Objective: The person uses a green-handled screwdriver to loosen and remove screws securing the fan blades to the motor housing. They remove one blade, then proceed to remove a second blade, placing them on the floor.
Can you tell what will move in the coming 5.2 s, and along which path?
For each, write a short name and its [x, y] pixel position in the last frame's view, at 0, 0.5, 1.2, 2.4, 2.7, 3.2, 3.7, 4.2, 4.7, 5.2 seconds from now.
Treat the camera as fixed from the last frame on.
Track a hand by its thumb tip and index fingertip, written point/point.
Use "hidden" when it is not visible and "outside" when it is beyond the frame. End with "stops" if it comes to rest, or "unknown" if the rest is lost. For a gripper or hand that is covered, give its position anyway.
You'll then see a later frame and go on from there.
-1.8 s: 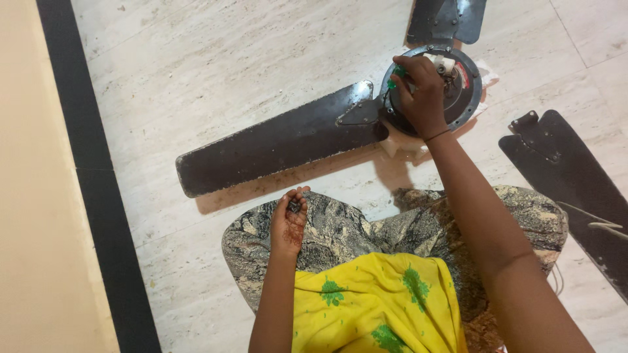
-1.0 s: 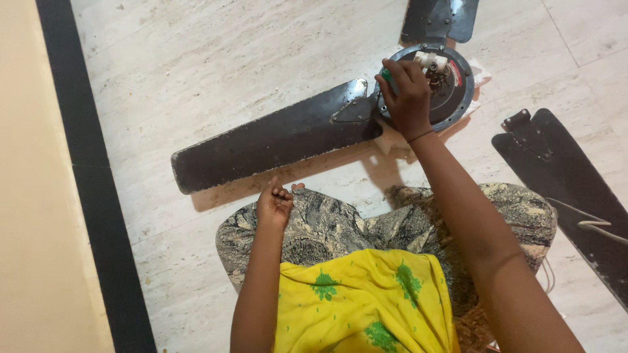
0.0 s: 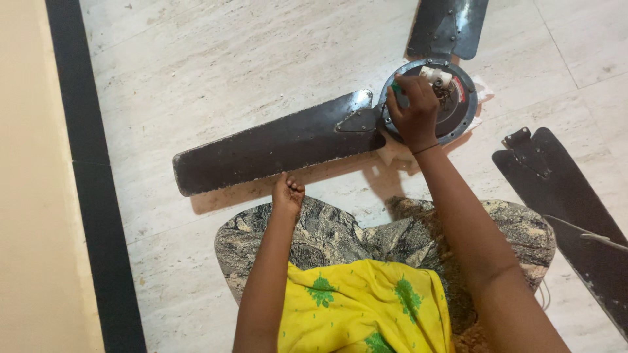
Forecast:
right hand: [390, 88]/[396, 79] [394, 90]/[395, 78] [388, 90]/[395, 82] [403, 84]/[398, 68] [386, 87]/[393, 76] [385, 93]/[389, 76] [397, 84]/[402, 71] [382, 95]/[386, 78] [390, 93]/[388, 79] [384, 91]/[392, 82]

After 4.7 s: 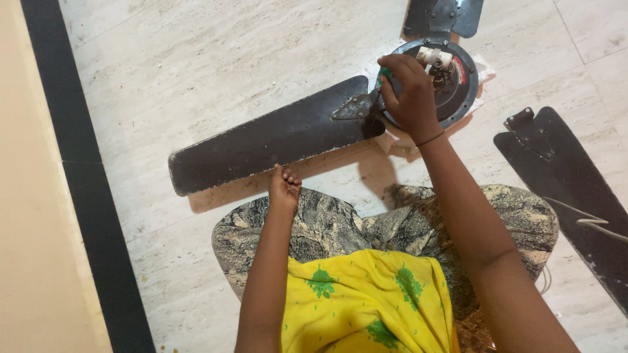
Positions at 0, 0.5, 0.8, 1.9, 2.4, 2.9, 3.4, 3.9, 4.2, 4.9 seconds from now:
right hand: [384, 78]/[382, 63] [378, 76]/[386, 65] [386, 75]/[388, 63] [382, 78]/[388, 62] [396, 73]/[391, 58] [382, 74]/[387, 61] [389, 77]/[388, 60] stops

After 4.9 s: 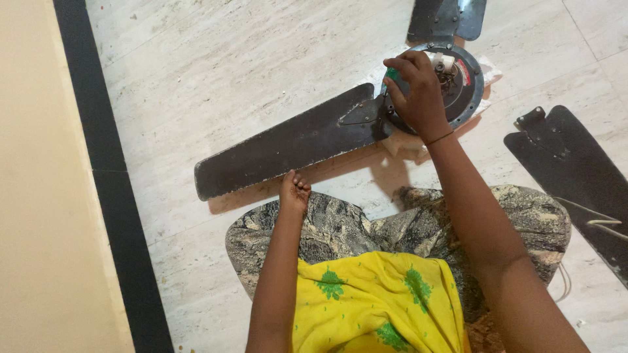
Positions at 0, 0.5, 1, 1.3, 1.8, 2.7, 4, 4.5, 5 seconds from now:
right hand: [388, 80]/[388, 64] [401, 73]/[396, 57] [388, 79]/[392, 61] [392, 82]/[386, 63] [393, 78]/[391, 59] [390, 78]/[397, 64] [389, 83]/[393, 63] [399, 76]/[399, 59] [398, 74]/[403, 54]

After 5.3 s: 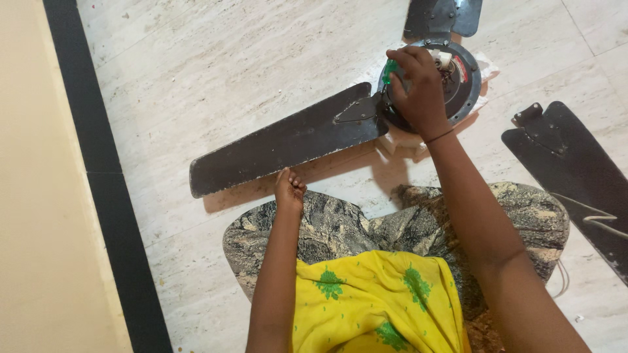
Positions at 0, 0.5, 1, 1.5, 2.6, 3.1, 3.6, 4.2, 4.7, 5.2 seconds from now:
green-handled screwdriver: [390, 72] [388, 73] [393, 74] [395, 70] [398, 84] [388, 85] [391, 81] [394, 77] stops
right hand: [393, 75]/[391, 56] [388, 74]/[392, 62] [391, 69]/[399, 63] [392, 68]/[401, 55] [404, 73]/[409, 54] [388, 77]/[390, 63] stops

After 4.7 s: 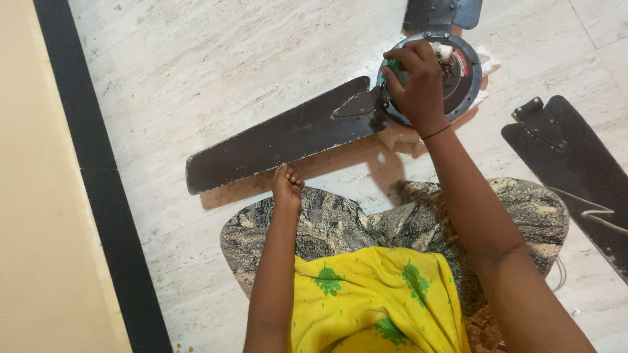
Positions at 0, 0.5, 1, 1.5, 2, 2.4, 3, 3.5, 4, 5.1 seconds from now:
green-handled screwdriver: [391, 67] [392, 67] [389, 67] [389, 66] [392, 63] [388, 68] [383, 72] [416, 79] [442, 101] [396, 154]
right hand: [384, 70]/[390, 55] [388, 69]/[391, 53] [383, 69]/[387, 54] [379, 68]/[388, 56] [383, 66]/[393, 53] [390, 64]/[390, 53] [389, 67]/[384, 53] [442, 45]/[425, 31] [384, 78]/[391, 77] [393, 120]/[387, 123]

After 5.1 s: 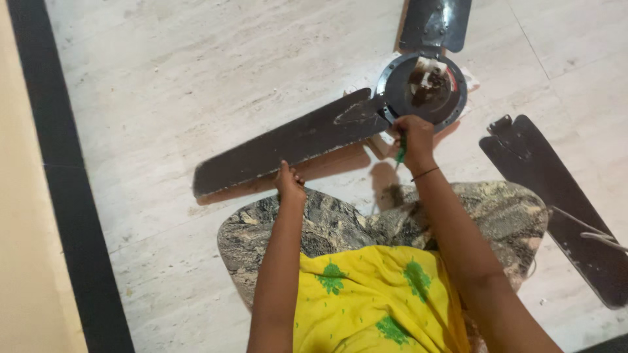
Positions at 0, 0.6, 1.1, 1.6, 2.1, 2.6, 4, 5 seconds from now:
green-handled screwdriver: [401, 153] [365, 161] [516, 172] [593, 284] [575, 284] [571, 282] [585, 254] [411, 171]
dark fan blade: [291, 143] [289, 145] [394, 95] [589, 182] [563, 200] [560, 196] [572, 210] [572, 210]
small metal screws: hidden hidden hidden hidden hidden hidden [307, 180] [346, 189]
white cable: [589, 234] [589, 234] [589, 234] [589, 234] [589, 234] [589, 234] outside [614, 285]
left hand: [284, 162]/[287, 164] [281, 165]/[285, 171] [290, 158]/[302, 159] [277, 157]/[286, 158] [278, 159]/[285, 157] [276, 160]/[285, 160] [305, 171]/[307, 165] [341, 173]/[351, 173]
right hand: [400, 122]/[395, 124] [354, 125]/[362, 138] [554, 124]/[545, 143] outside outside/[622, 274] [623, 267]/[612, 265] [618, 232]/[617, 223] [399, 169]/[398, 156]

